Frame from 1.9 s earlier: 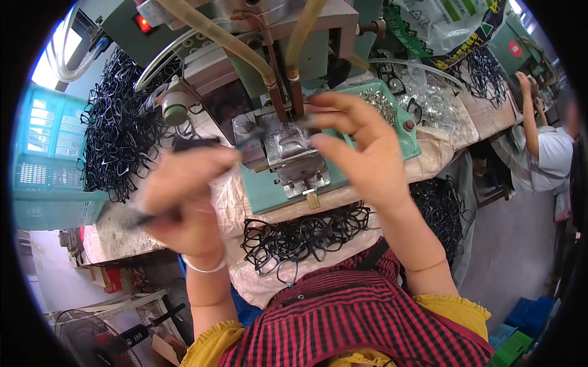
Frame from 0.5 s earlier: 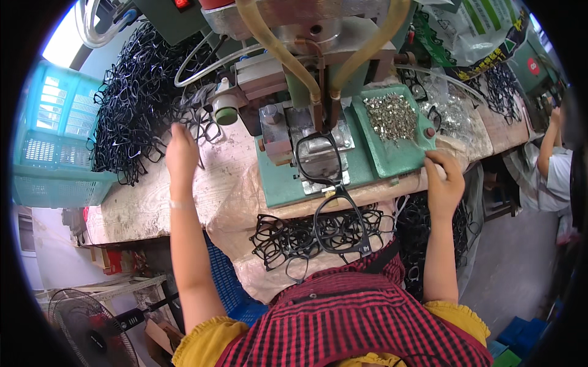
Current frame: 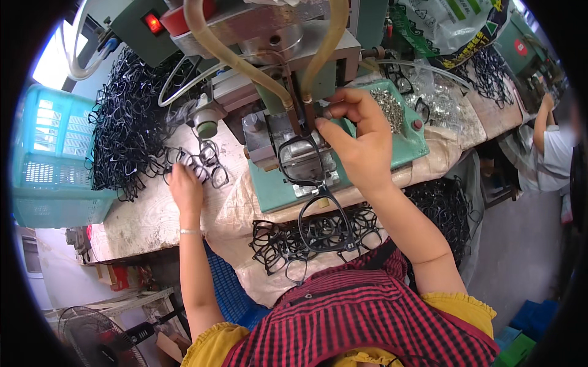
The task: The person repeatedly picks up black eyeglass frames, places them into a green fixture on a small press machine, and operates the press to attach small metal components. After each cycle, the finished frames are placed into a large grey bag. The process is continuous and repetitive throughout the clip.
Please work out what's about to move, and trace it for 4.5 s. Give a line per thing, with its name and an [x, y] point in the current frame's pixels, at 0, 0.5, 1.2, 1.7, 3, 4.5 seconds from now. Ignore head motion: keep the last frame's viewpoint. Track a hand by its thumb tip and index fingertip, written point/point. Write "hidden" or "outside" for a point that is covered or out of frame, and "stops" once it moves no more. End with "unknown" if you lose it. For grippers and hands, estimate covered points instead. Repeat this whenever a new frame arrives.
black eyeglass frame: [187, 163] [238, 209] [318, 190] [318, 190] hidden hidden
black eyeglass frame: hidden hidden [185, 174] [200, 181] [328, 189] [349, 210]
left hand: [187, 168]/[185, 168] [256, 207]/[259, 194] [292, 237]/[279, 217] [195, 181]/[193, 171] [327, 202]/[333, 188] [230, 191]/[230, 175]
right hand: [321, 123]/[328, 101] [342, 130]/[345, 90] [390, 138]/[394, 135] [407, 143]/[409, 136] [388, 103]/[393, 79] [402, 149]/[401, 138]

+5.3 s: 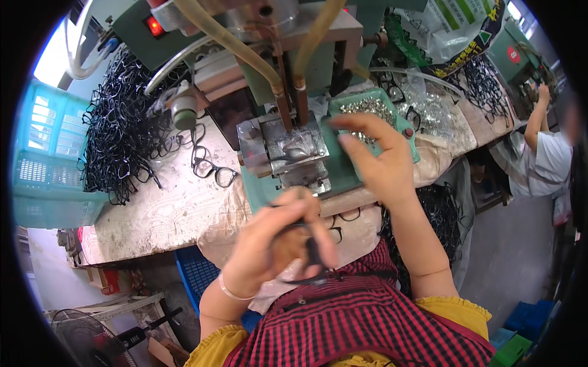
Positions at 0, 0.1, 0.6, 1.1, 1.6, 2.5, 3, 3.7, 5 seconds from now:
black eyeglass frame: [299, 243] [310, 197] [312, 196] [318, 192] [318, 192] [318, 192] hidden hidden hidden
black eyeglass frame: hidden hidden hidden hidden [175, 143] [152, 176] [313, 196] [314, 189] [314, 189]
black eyeglass frame: hidden hidden hidden hidden hidden [200, 197] [200, 197] [200, 197] [156, 159]
left hand: [295, 194]/[311, 208] [314, 177]/[327, 192] [312, 172]/[332, 189] [203, 182]/[205, 165] [179, 138]/[172, 148] [179, 173]/[181, 159] [313, 207]/[316, 195] [175, 167]/[164, 176] [178, 160]/[181, 145]
right hand: [348, 141]/[343, 120] [373, 147]/[367, 137] [375, 151]/[377, 146] [380, 135]/[378, 129] [392, 145]/[391, 139] [306, 152]/[316, 103] [382, 151]/[384, 144] [377, 119]/[375, 114] [306, 144]/[317, 100]

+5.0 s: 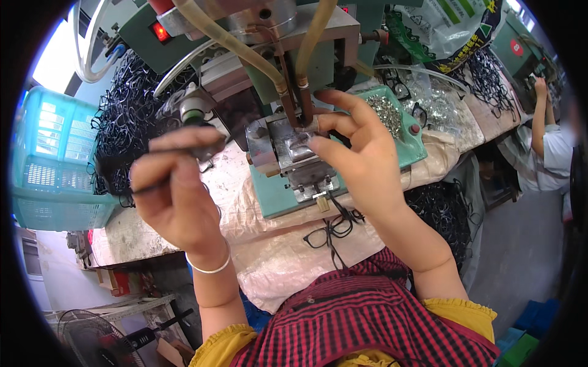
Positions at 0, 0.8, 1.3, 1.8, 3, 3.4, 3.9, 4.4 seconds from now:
black eyeglass frame: [165, 161] [316, 195] [316, 195] [316, 195] hidden hidden hidden hidden
black eyeglass frame: hidden hidden [173, 182] [202, 174] [328, 196] [317, 194] stops
clear eyeglass frame: hidden hidden hidden hidden hidden hidden [191, 182] [200, 167]
left hand: [186, 160]/[189, 146] [229, 199]/[224, 187] [166, 169]/[168, 167] [196, 167]/[201, 172] [318, 216]/[322, 200] [155, 178]/[152, 168] [187, 169]/[191, 161] [188, 172]/[206, 169]
right hand: [312, 144]/[321, 100] [385, 143]/[388, 139] [379, 127]/[379, 119] [359, 138]/[356, 126] [391, 145]/[393, 142] [385, 128]/[385, 121] [401, 159]/[401, 150] [321, 133]/[330, 104]

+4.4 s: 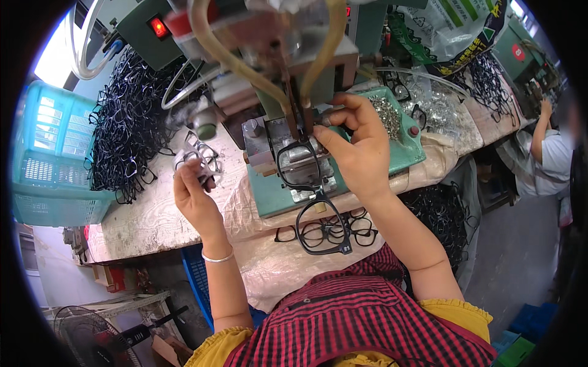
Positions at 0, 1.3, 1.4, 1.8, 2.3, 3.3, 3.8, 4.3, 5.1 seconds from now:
clear eyeglass frame: [195, 165] [312, 196] stops
black eyeglass frame: hidden [193, 161] [193, 161] [188, 179] [216, 178] [316, 196] [317, 194] [317, 194] hidden
black eyeglass frame: hidden [191, 184] [191, 184] [191, 184] [191, 184] [191, 184] [191, 184] [194, 166] [216, 172]
left hand: [183, 170]/[201, 167] [166, 159]/[162, 157] [179, 166]/[173, 168] [184, 176]/[184, 179] [207, 178]/[206, 177] [316, 213]/[315, 199] [185, 172]/[177, 171] [183, 164]/[184, 163] [219, 189]/[225, 171]
right hand: [318, 133]/[328, 104] [388, 134]/[388, 127] [373, 131]/[373, 125] [414, 165]/[415, 158] [316, 131]/[328, 104] [381, 141]/[385, 137] [375, 126]/[376, 120] [369, 147]/[366, 138] [325, 141]/[326, 107]

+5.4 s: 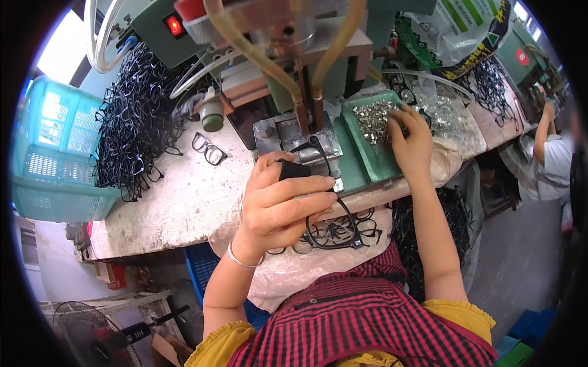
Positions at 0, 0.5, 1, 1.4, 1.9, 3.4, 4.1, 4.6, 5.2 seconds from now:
black eyeglass frame: [209, 149] [209, 149] [208, 144] [201, 159] [147, 233] [306, 244] stops
left hand: [320, 208]/[326, 198] [226, 201]/[216, 188] [212, 150]/[218, 137] [195, 156]/[199, 152] [122, 222]/[150, 215] [271, 255]/[261, 241] [362, 266]/[365, 247] [214, 178]/[224, 178] [238, 170]/[236, 165]
right hand: [391, 123]/[393, 116] [374, 111]/[375, 104] [376, 105]/[378, 104] [391, 113]/[390, 105] [326, 132]/[328, 124] [416, 128]/[413, 124] [411, 150]/[412, 142] [329, 138]/[338, 111] [346, 152]/[356, 115]

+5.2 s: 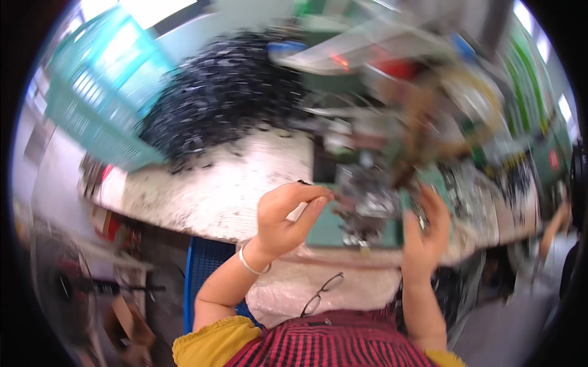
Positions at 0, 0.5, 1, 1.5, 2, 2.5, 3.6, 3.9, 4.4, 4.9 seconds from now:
large heap of black eyeglass frames: [221, 96] [225, 91] [229, 100] [257, 102] [259, 123] [248, 114] hidden hidden hidden hidden
large grey bag: [441, 294] [441, 294] [441, 294] [441, 294] [441, 294] [441, 294] [416, 309] [436, 325] [439, 318] [441, 316]
left hand: [323, 198]/[324, 194] [150, 96]/[144, 112] [176, 102]/[173, 109] [231, 88]/[227, 102] [216, 112]/[217, 110] [245, 166]/[228, 170] [462, 264]/[479, 255] [459, 259]/[468, 238] [476, 251]/[474, 249] [493, 255]/[491, 245]
right hand: [407, 214]/[424, 189] [258, 122]/[269, 125] [245, 104]/[239, 113] [309, 102]/[306, 108] [299, 135]/[310, 127] [271, 249]/[266, 237] [441, 343]/[447, 344] outside outside [429, 302]/[447, 289]

